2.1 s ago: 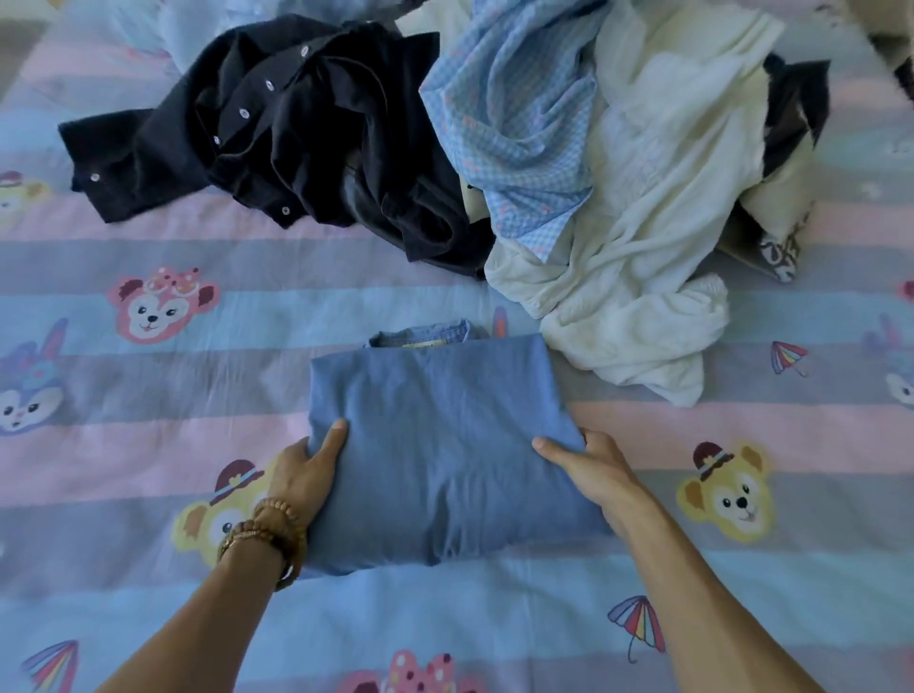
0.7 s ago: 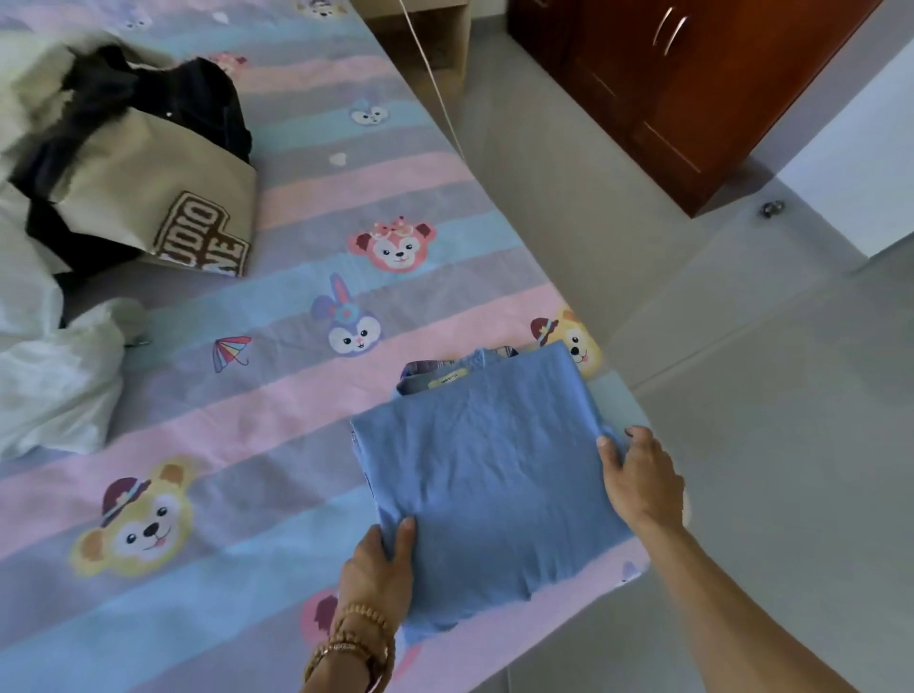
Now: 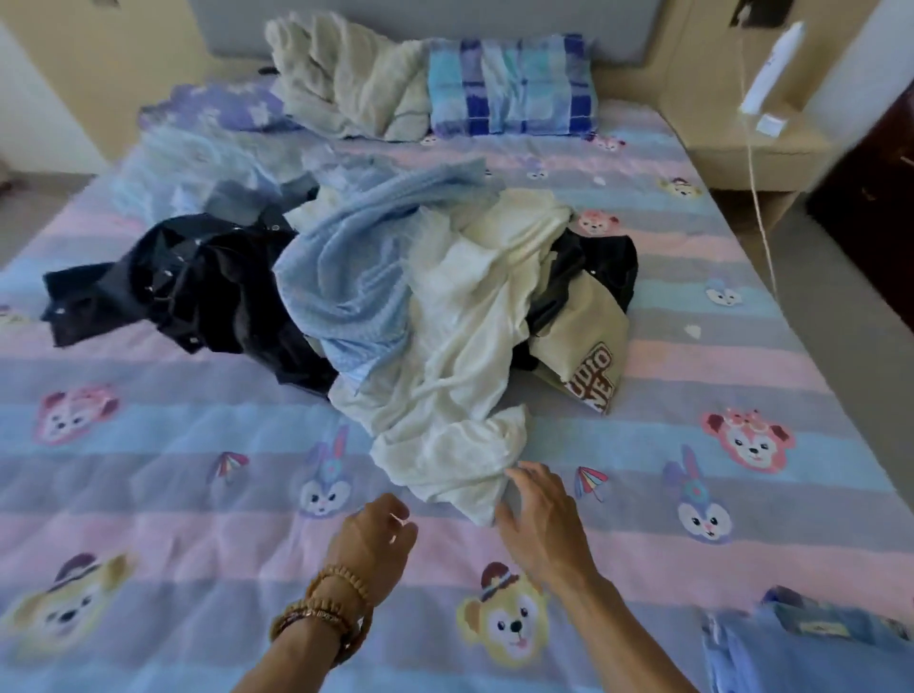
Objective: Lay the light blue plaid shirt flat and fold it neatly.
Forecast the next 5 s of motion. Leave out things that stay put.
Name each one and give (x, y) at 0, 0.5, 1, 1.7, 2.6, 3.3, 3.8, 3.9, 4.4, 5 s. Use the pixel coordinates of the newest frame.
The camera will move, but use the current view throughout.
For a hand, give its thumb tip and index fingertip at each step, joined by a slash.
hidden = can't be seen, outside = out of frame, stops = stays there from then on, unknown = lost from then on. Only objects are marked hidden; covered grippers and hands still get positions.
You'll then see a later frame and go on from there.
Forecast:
light blue plaid shirt: (357, 272) (357, 272) (278, 258) (8, 447) outside outside outside outside hidden outside
left hand: (413, 519)/(406, 512) (272, 414)/(273, 411) (279, 359)/(276, 311) outside unknown
right hand: (498, 497)/(505, 472) (373, 355)/(361, 333) (280, 306)/(291, 330) (329, 199)/(268, 196) unknown

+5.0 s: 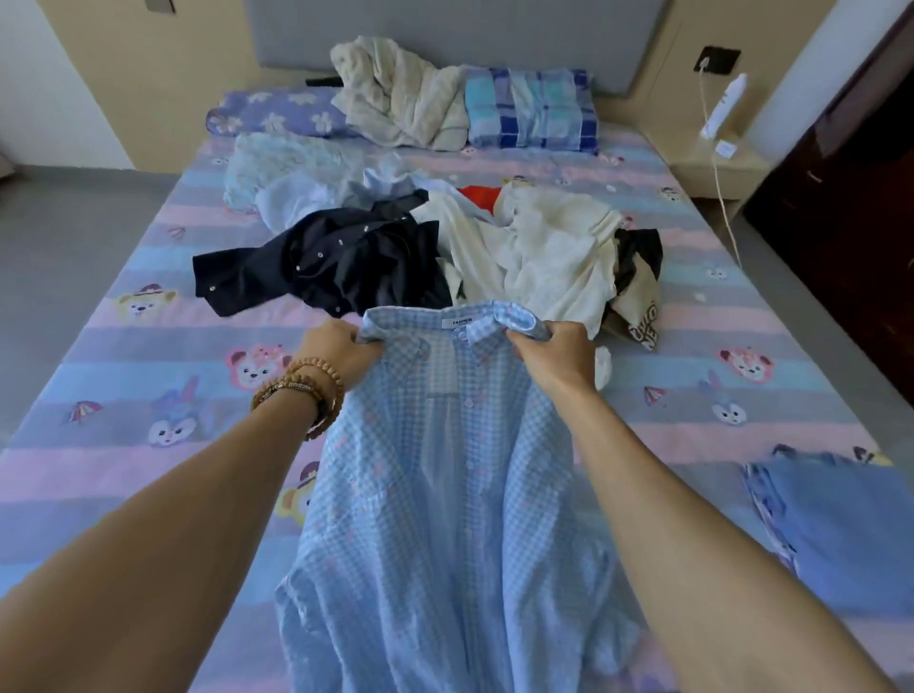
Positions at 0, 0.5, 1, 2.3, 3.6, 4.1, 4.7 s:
light blue plaid shirt: (457, 507) (458, 471) (457, 511) (389, 477) (322, 451) (406, 514) (440, 525)
left hand: (381, 340)/(363, 365) (413, 357)/(386, 348) (411, 536)/(407, 545) (197, 455)/(213, 443) (60, 479)/(76, 466) (356, 510)/(367, 500) (526, 557)/(502, 532)
right hand: (509, 330)/(518, 352) (467, 358)/(491, 331) (435, 502)/(441, 499) (289, 445)/(275, 406) (205, 451)/(210, 422) (447, 520)/(474, 500) (599, 578)/(591, 597)

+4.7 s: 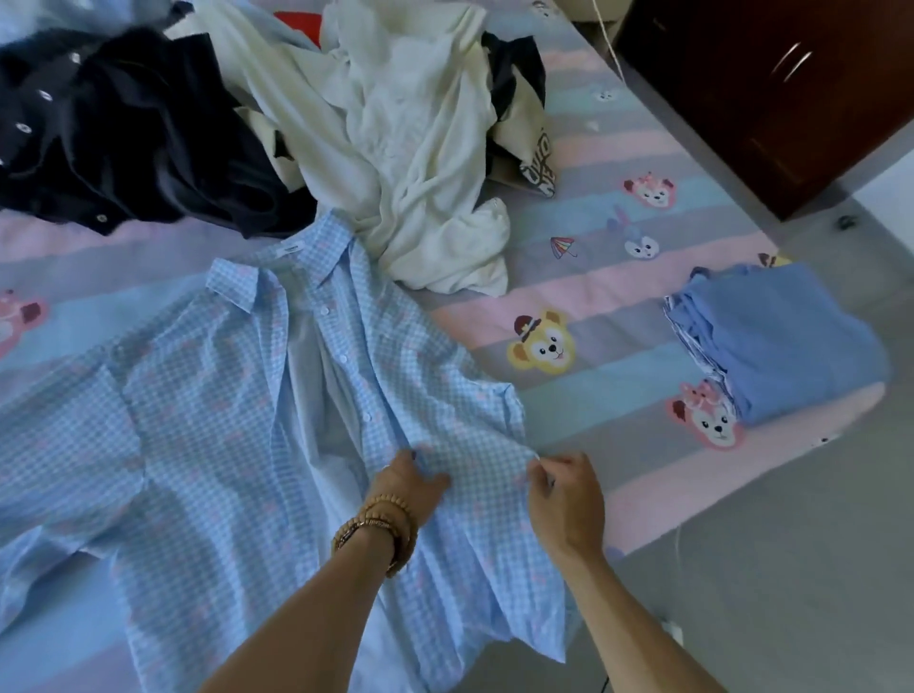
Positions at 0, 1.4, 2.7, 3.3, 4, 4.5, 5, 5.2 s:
light blue plaid shirt: (321, 472) (402, 336) (379, 343) (358, 366) (377, 349) (400, 340) (374, 411) (369, 446)
left hand: (447, 472)/(414, 451) (459, 225)/(456, 221) (328, 240)/(324, 211) (263, 247)/(266, 254) (493, 283)/(477, 261) (523, 300)/(496, 266) (432, 431)/(399, 406) (419, 507)/(385, 519)
right hand: (539, 467)/(533, 493) (578, 232)/(578, 234) (414, 216)/(419, 210) (332, 219)/(319, 203) (557, 276)/(548, 272) (610, 282)/(611, 288) (522, 399)/(544, 381) (541, 488)/(552, 465)

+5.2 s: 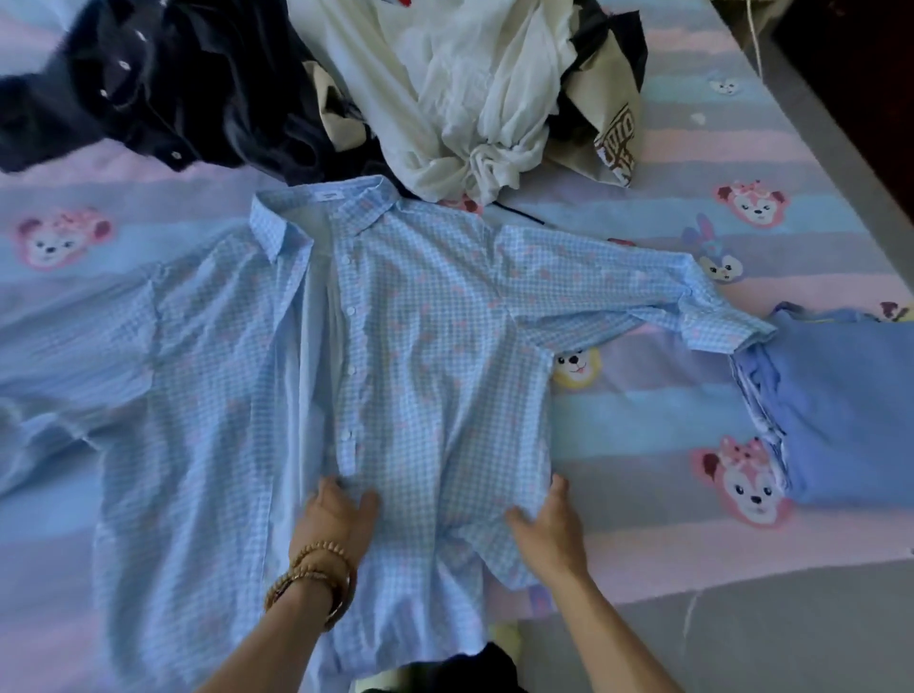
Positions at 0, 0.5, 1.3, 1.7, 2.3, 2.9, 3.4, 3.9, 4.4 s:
light blue plaid shirt: (343, 414) (338, 446) (361, 468) (368, 475) (377, 505) (341, 517) (320, 480) (289, 487) (299, 500)
left hand: (374, 488)/(343, 490) (387, 554)/(388, 561) (395, 594)/(397, 597) (407, 609)/(407, 626) (377, 625)/(375, 640) outside/(130, 672) (86, 692)/(105, 664) (45, 635)/(25, 680) outside
right hand: (509, 507)/(531, 485) (521, 613)/(519, 565) (558, 622)/(582, 555) (631, 608)/(654, 563) (678, 607)/(666, 596) (346, 674)/(337, 663) (249, 622)/(282, 573) (351, 609)/(341, 621) (319, 618)/(307, 623)

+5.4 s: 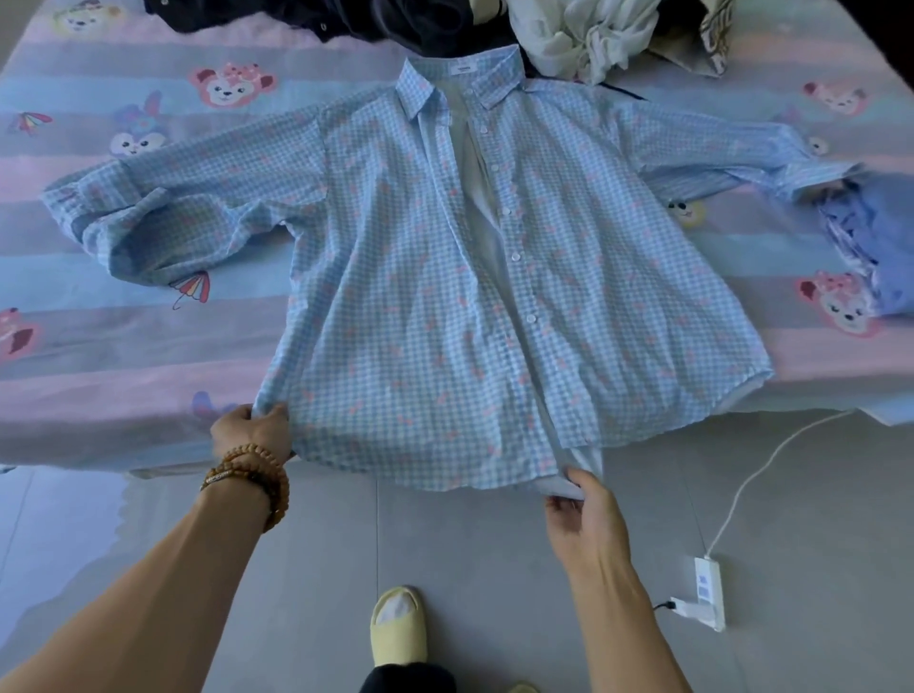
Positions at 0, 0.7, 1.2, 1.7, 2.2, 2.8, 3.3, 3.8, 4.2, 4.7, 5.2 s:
light blue plaid shirt: (500, 279) (513, 290) (490, 263) (494, 266) (495, 246) (487, 186) (488, 192) (480, 178) (464, 165) (480, 185) (484, 182)
left hand: (282, 405)/(283, 417) (300, 419)/(293, 421) (310, 377)/(305, 395) (291, 398)/(273, 408) (385, 234)/(381, 230) (436, 100)/(439, 101) (453, 88)/(449, 94) (368, 120)/(335, 101) (333, 96)/(301, 116) (369, 80)/(363, 63) (439, 82)/(435, 83)
right hand: (558, 474)/(564, 464) (600, 525)/(595, 551) (483, 362)/(519, 349) (521, 381)/(532, 400) (505, 239)/(499, 246) (489, 98)/(467, 68) (472, 92)/(467, 93) (407, 58)/(432, 79) (410, 73)/(421, 59) (456, 64)/(451, 73) (472, 84)/(476, 88)

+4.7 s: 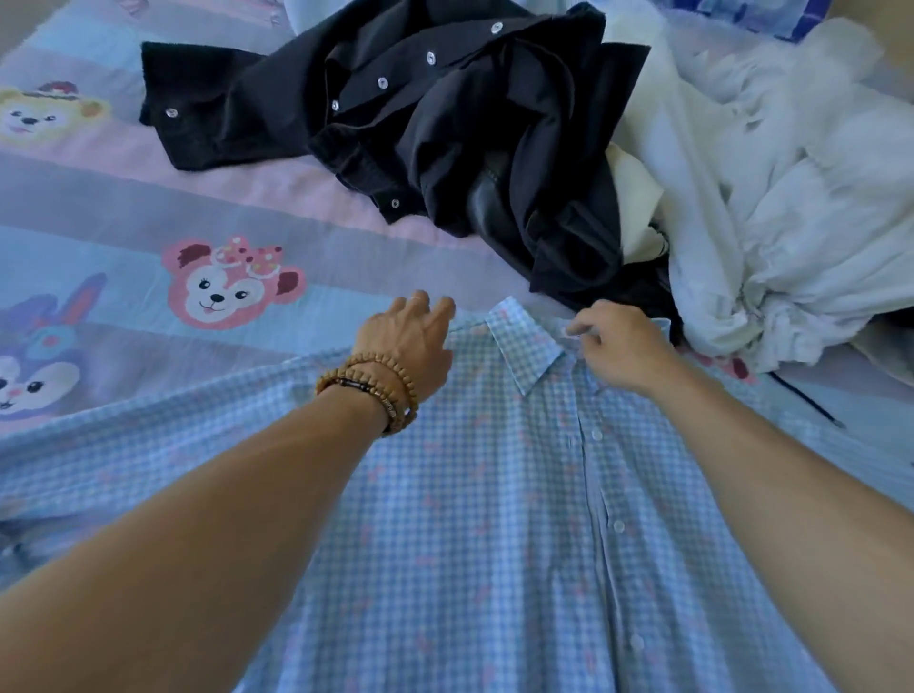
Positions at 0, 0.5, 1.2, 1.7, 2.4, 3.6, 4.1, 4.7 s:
light blue plaid shirt: (586, 543) (593, 542) (606, 639) (608, 648) (612, 659) outside (612, 684) (598, 636)
left hand: (447, 338)/(444, 301) (548, 339)/(543, 340) (587, 612)/(555, 633) (579, 617)/(579, 642) (577, 616)/(573, 606) (251, 679)/(289, 535) (440, 683)/(454, 553) (272, 680)/(289, 563)
right hand: (583, 329)/(569, 329) (593, 345)/(602, 360) (620, 639)/(629, 609) outside/(634, 649) outside (379, 537)/(372, 532) (710, 601)/(713, 610) (403, 449)/(439, 398)

